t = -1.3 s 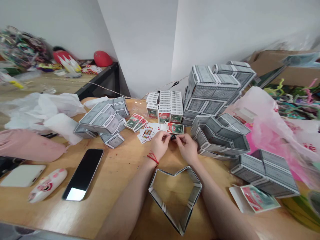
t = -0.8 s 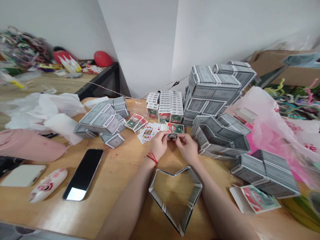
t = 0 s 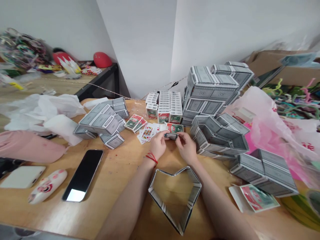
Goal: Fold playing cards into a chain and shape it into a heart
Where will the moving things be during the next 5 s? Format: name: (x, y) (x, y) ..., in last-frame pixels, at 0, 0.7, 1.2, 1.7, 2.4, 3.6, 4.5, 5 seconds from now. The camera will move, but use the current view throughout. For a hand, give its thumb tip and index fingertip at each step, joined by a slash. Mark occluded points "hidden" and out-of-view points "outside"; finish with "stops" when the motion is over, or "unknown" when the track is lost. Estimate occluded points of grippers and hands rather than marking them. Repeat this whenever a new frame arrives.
folded playing cards: (171, 136) (172, 135) (173, 135) (170, 137) (169, 144) (173, 140) (172, 138) (173, 137)
left hand: (162, 139)/(169, 133) (170, 138)/(173, 133) (168, 139)/(172, 132) (166, 139)/(170, 131) (165, 137)/(172, 138) (166, 137)/(171, 132) (168, 137)/(169, 132) (165, 135)/(166, 132)
right hand: (177, 139)/(177, 134) (177, 140)/(176, 135) (178, 139)/(176, 136) (175, 141)/(173, 136) (171, 143)/(173, 146) (176, 137)/(170, 135) (174, 137)/(171, 138) (177, 134)/(173, 134)

